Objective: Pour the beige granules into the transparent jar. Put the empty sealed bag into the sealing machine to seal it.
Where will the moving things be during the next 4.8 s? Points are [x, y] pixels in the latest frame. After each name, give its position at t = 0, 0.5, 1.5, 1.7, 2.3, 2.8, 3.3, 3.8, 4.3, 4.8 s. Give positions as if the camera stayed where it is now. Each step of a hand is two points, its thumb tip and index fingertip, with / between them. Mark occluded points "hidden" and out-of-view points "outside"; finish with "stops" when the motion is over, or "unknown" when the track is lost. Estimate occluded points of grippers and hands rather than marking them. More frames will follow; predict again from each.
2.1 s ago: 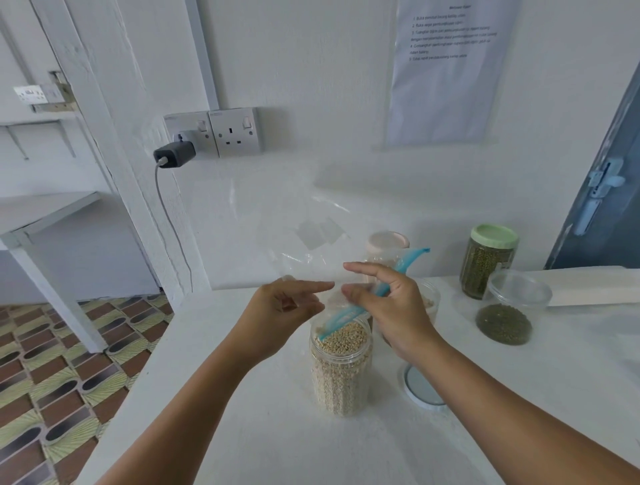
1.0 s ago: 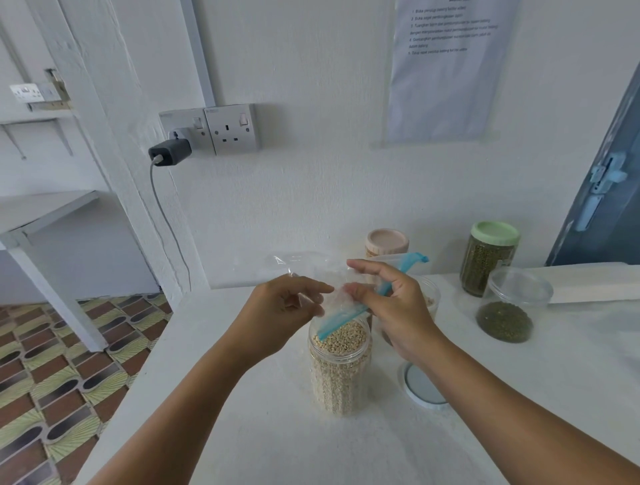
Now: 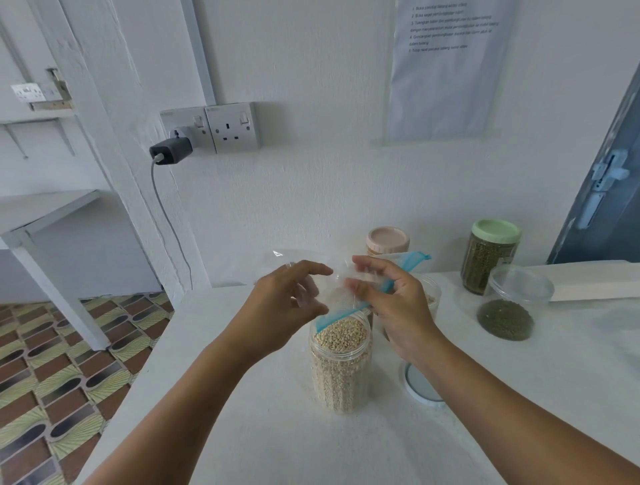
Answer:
clear zip bag with blue seal: [335, 283] [332, 281] [334, 281] [334, 283] [341, 285] [323, 315] [296, 287] [281, 252] [316, 270] [482, 285]
left hand: [326, 305]/[330, 274] [326, 303]/[326, 264] [324, 310]/[323, 267] [332, 312]/[326, 272] [300, 305]/[313, 256] [294, 214]/[310, 227] [261, 207]/[265, 196] [226, 180]/[230, 169] [266, 201]/[262, 163] [432, 199]/[420, 161]
right hand: [348, 282]/[353, 259] [346, 276]/[352, 255] [347, 276]/[352, 256] [346, 278]/[349, 257] [366, 259]/[357, 244] [353, 235]/[347, 239] [352, 203]/[342, 184] [347, 220]/[338, 203] [370, 222]/[373, 194] [547, 224]/[545, 197]

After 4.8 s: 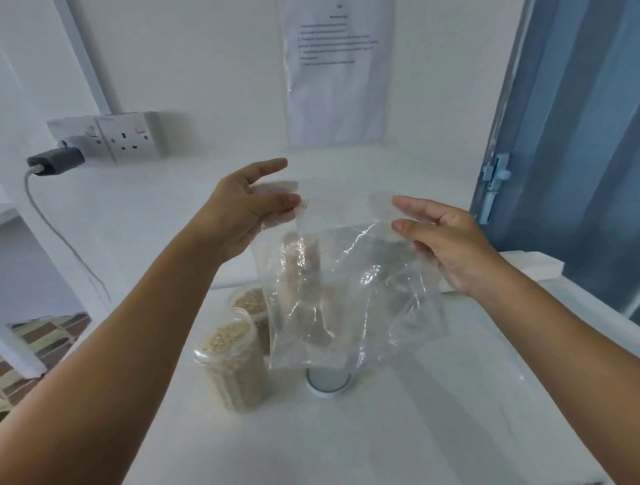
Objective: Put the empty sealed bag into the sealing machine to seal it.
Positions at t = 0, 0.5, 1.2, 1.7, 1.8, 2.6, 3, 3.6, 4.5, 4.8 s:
clear zip bag with blue seal: [345, 280] [528, 293] [580, 320] [585, 347] [586, 345] [577, 350] [571, 351] [564, 352] [572, 360] [577, 361]
long white cardboard box: [525, 266] [525, 266] [525, 266] [525, 266] [525, 266] [525, 266] [525, 266] [502, 253] [509, 269] [512, 270]
left hand: [293, 202]/[287, 168] [452, 222]/[439, 192] [510, 262]/[489, 231] [519, 317]/[493, 282] [516, 316]/[490, 280] [500, 322]/[494, 291] [489, 286]/[478, 258] [474, 260]/[476, 239] [495, 291]/[484, 265] [581, 337]/[528, 306]
right hand: [395, 221]/[395, 198] [544, 236]/[542, 215] [596, 266]/[589, 253] [601, 313]/[574, 289] [604, 318]/[573, 291] [586, 312]/[566, 294] [557, 313]/[534, 282] [549, 336]/[520, 299] [554, 308]/[525, 291] [604, 324]/[550, 309]

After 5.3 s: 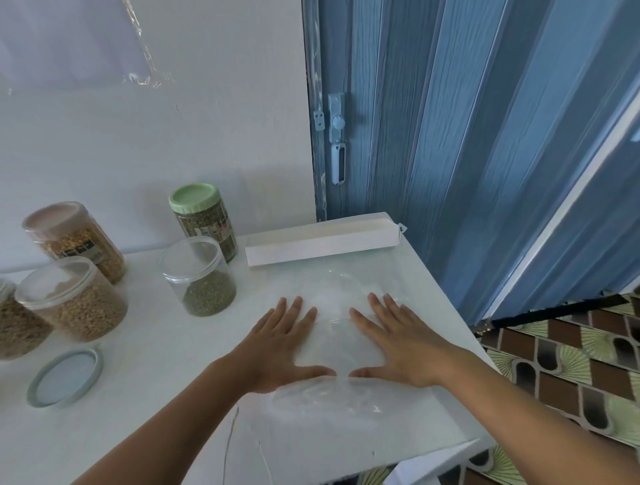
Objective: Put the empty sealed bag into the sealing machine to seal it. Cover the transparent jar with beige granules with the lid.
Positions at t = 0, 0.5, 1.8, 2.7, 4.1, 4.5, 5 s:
clear zip bag with blue seal: [342, 345] [342, 347] [337, 345] [320, 315] stops
tall transparent jar of beige granules: hidden hidden outside outside [40, 366] [47, 369] [51, 370]
pale blue jar lid: [64, 376] [64, 376] [64, 376] [64, 376] outside outside outside
left hand: [331, 369]/[314, 306] [345, 409]/[329, 317] [344, 407]/[327, 317] outside outside outside outside
right hand: [352, 374]/[353, 308] [351, 378]/[353, 308] [351, 373]/[355, 310] [87, 381]/[124, 309] outside outside outside

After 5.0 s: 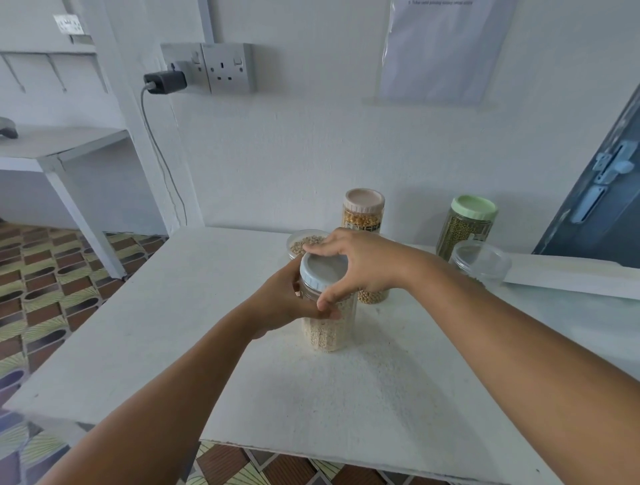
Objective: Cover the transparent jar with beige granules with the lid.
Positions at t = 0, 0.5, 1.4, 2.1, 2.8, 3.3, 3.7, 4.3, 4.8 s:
tall transparent jar of beige granules: [328, 318] [329, 319] [329, 318] [332, 320] [386, 319] [433, 307] [424, 281] [415, 246] [413, 238]
pale blue jar lid: [325, 271] [326, 273] [331, 274] [334, 273] [396, 273] [451, 266] [439, 242] [425, 212] [422, 205]
left hand: [338, 316]/[334, 261] [339, 316]/[336, 260] [342, 317]/[338, 255] [345, 319]/[339, 257] [405, 321]/[398, 262] [442, 299]/[440, 254] [434, 269]/[427, 237] [421, 234]/[414, 210] [420, 225]/[412, 203]
right hand: [317, 307]/[302, 243] [315, 306]/[300, 247] [328, 305]/[332, 249] [319, 298]/[335, 260] [381, 294]/[398, 261] [454, 291]/[453, 246] [439, 264]/[438, 235] [424, 226]/[430, 209] [419, 218]/[427, 202]

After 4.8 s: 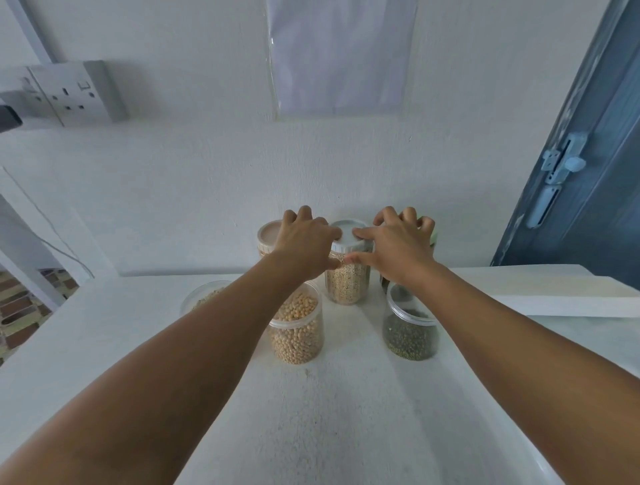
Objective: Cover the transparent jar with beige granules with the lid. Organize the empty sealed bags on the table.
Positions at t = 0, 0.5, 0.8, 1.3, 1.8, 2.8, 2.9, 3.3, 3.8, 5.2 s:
clear zip bag with blue seal: [605, 340] [605, 340] [605, 340] [605, 340] [605, 340] [605, 340] [605, 340] [561, 417] [573, 428] [546, 411]
long white cardboard box: [545, 292] [545, 292] [545, 292] [545, 292] [545, 292] [545, 292] [557, 301] [534, 295] [551, 312] [552, 331]
short clear container of pale beans: [205, 299] [227, 333] [224, 331] [254, 339] [290, 333] stops
short clear container of yellow beans: [296, 327] [296, 321] [297, 320] [324, 330] [351, 327] [360, 319] stops
left hand: [347, 261]/[339, 233] [245, 299]/[231, 262] [234, 327]/[223, 286] [267, 338]/[251, 294] [306, 334]/[292, 292] [555, 366]/[514, 318] [574, 375]/[511, 327] [575, 413]/[502, 335] [581, 412]/[499, 333] [511, 294]/[494, 288]
right hand: [343, 255]/[355, 230] [275, 316]/[284, 278] [269, 329]/[271, 294] [297, 337]/[302, 297] [330, 329]/[333, 290] [546, 313]/[530, 285] [572, 317]/[553, 290] [565, 317]/[541, 299] [587, 328]/[588, 344] [591, 342]/[579, 357]

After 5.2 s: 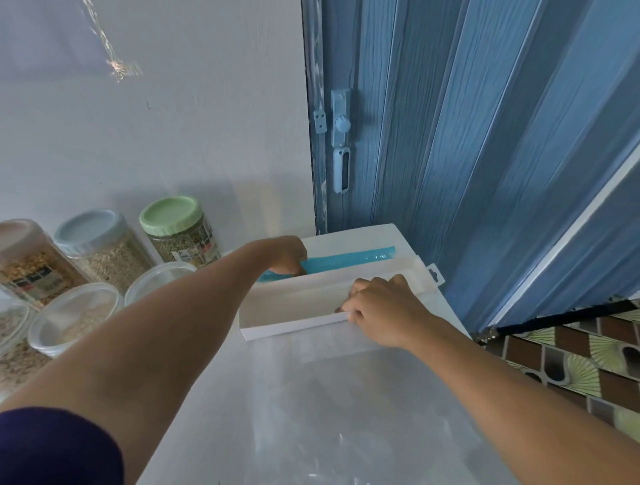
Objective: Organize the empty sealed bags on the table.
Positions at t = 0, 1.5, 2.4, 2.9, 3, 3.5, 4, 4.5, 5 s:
clear zip bag with blue seal: [350, 370] [350, 369] [346, 372] [347, 373] [346, 375] [347, 333] [347, 342] [350, 352] [355, 361]
long white cardboard box: [335, 298] [338, 321] [343, 337] [343, 338] [345, 341] [353, 370] [360, 382] [363, 425] [375, 484]
left hand: [305, 266]/[299, 261] [306, 291]/[321, 274] [315, 303]/[318, 275] [315, 307]/[317, 277] [318, 310]/[318, 278] [320, 313]/[317, 279] [335, 333]/[328, 290] [337, 342]/[326, 289] [337, 342]/[326, 289]
right hand: [354, 305]/[350, 320] [356, 337]/[363, 345] [343, 368]/[353, 358] [352, 360]/[359, 364] [354, 364]/[363, 368] [369, 394]/[380, 402] [377, 398]/[403, 406] [386, 442]/[420, 452] outside

